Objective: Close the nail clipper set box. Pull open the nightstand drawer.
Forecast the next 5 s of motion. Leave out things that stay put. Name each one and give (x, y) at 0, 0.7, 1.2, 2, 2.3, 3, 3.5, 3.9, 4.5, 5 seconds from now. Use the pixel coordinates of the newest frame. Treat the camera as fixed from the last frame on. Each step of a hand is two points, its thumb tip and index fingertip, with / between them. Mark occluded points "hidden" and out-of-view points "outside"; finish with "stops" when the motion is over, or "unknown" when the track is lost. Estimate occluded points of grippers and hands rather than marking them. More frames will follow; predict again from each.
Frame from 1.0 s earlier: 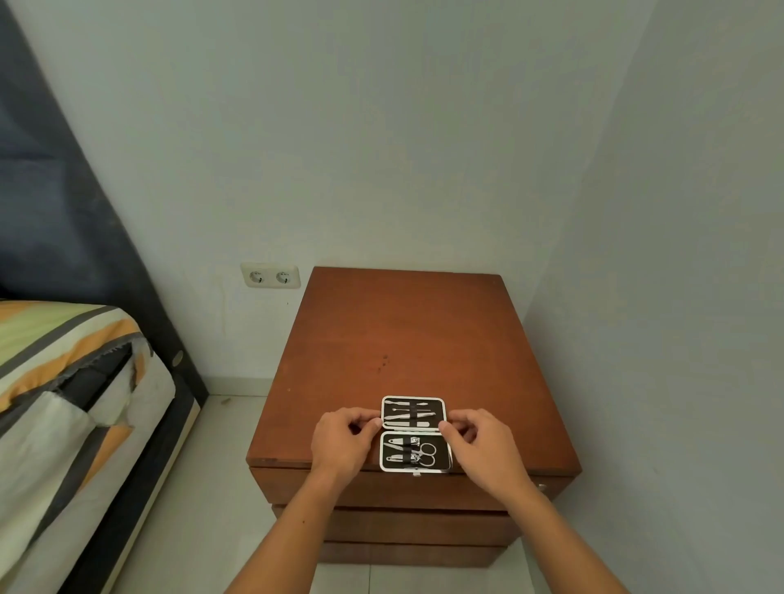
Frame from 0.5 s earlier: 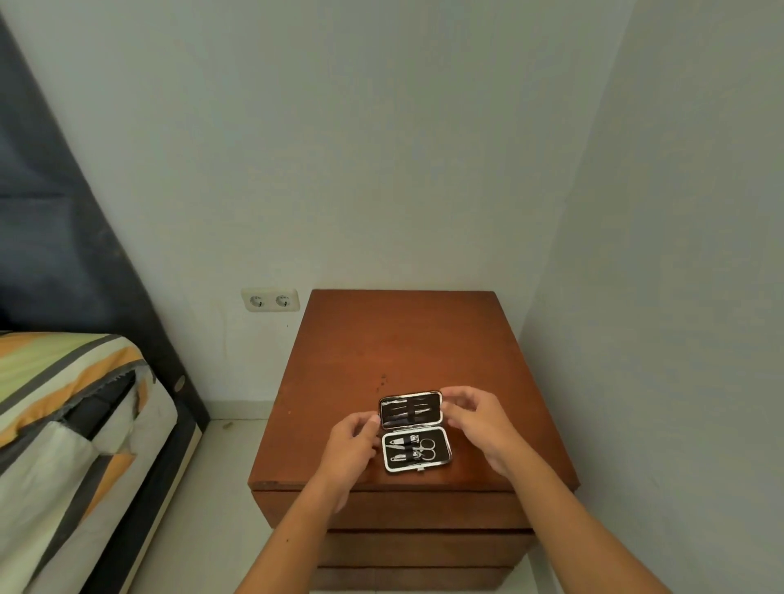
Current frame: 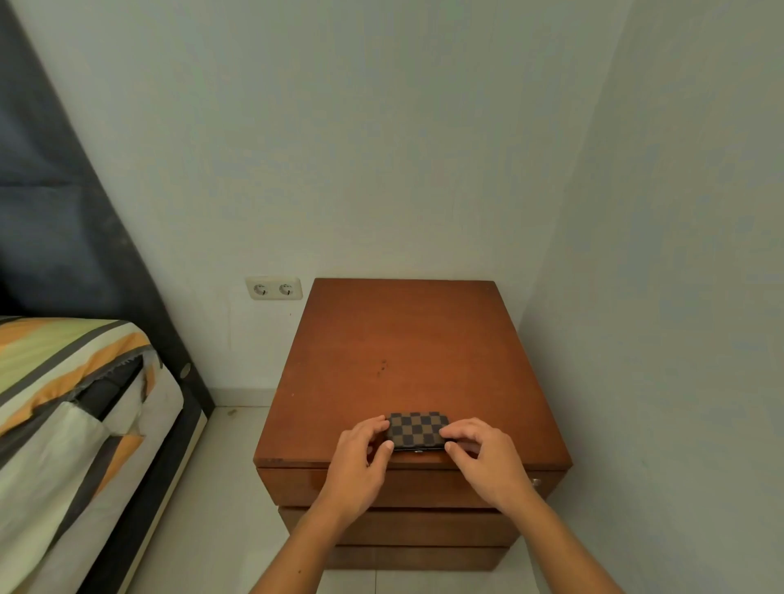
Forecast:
wooden nightstand drawer: (414, 489) (414, 489) (414, 489) (414, 490) (412, 500) (414, 556) outside stops
left hand: (387, 440)/(389, 419) (400, 438)/(400, 415) (399, 438)/(399, 419) (300, 465)/(276, 452) (295, 476)/(273, 471) (275, 556)/(242, 545) outside (268, 558)/(234, 519) (375, 415)/(356, 381) (374, 418)/(356, 383)
right hand: (450, 446)/(441, 436) (427, 433)/(422, 411) (428, 438)/(424, 415) (515, 460)/(556, 454) (516, 475)/(561, 469) (539, 558)/(592, 543) outside outside/(578, 551) (451, 475)/(466, 424) (411, 455)/(418, 410)

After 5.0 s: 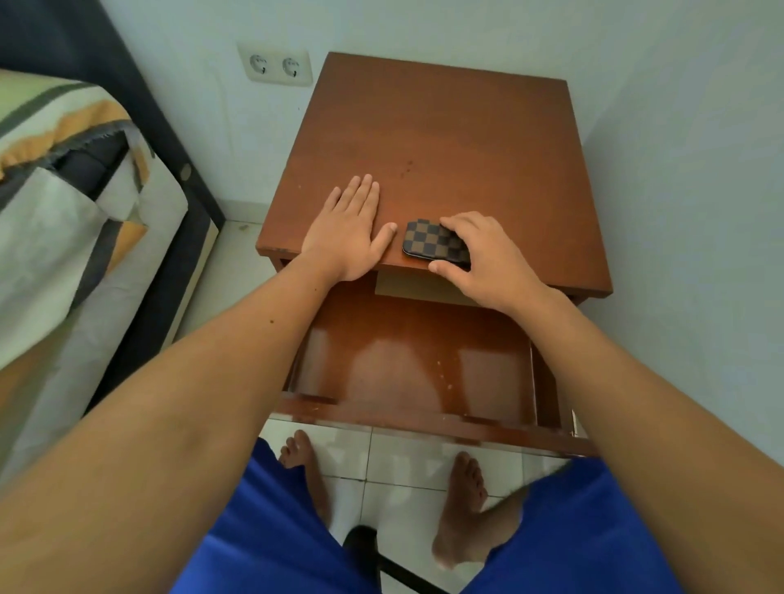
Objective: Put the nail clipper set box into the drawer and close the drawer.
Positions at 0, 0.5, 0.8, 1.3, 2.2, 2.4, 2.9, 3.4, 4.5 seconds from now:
checkered nail clipper set box: (436, 242) (419, 326) (417, 354) (416, 356) (426, 314) (426, 314) hidden hidden hidden
wooden nightstand drawer: (419, 394) (419, 394) (419, 394) (419, 394) (421, 366) (418, 342) (424, 302) stops
right hand: (432, 262)/(446, 217) (414, 353)/(420, 300) (410, 377)/(416, 323) (410, 378)/(412, 323) (409, 366)/(449, 274) (412, 335)/(455, 252) (425, 286)/(457, 254) (424, 283)/(455, 256) (462, 227)/(495, 193)

